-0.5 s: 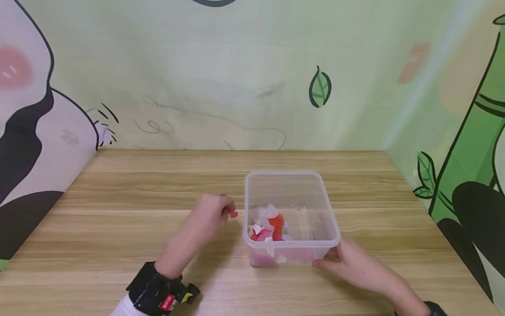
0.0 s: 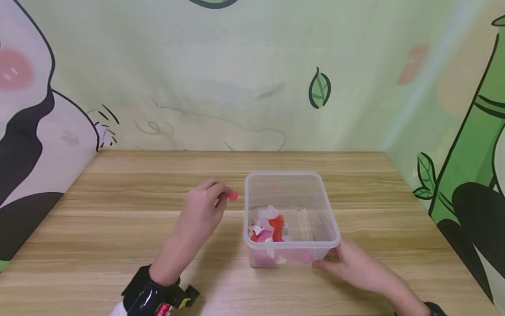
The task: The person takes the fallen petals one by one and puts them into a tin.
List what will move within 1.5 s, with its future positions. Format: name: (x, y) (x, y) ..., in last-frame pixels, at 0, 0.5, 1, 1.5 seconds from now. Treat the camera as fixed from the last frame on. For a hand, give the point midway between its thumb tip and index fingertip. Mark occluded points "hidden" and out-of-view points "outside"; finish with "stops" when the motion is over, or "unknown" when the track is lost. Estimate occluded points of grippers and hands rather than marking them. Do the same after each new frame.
small pink-red petal: (234, 196) (249, 204) (265, 222) (276, 232)
left hand: (228, 191) (244, 200) (259, 216) (259, 217)

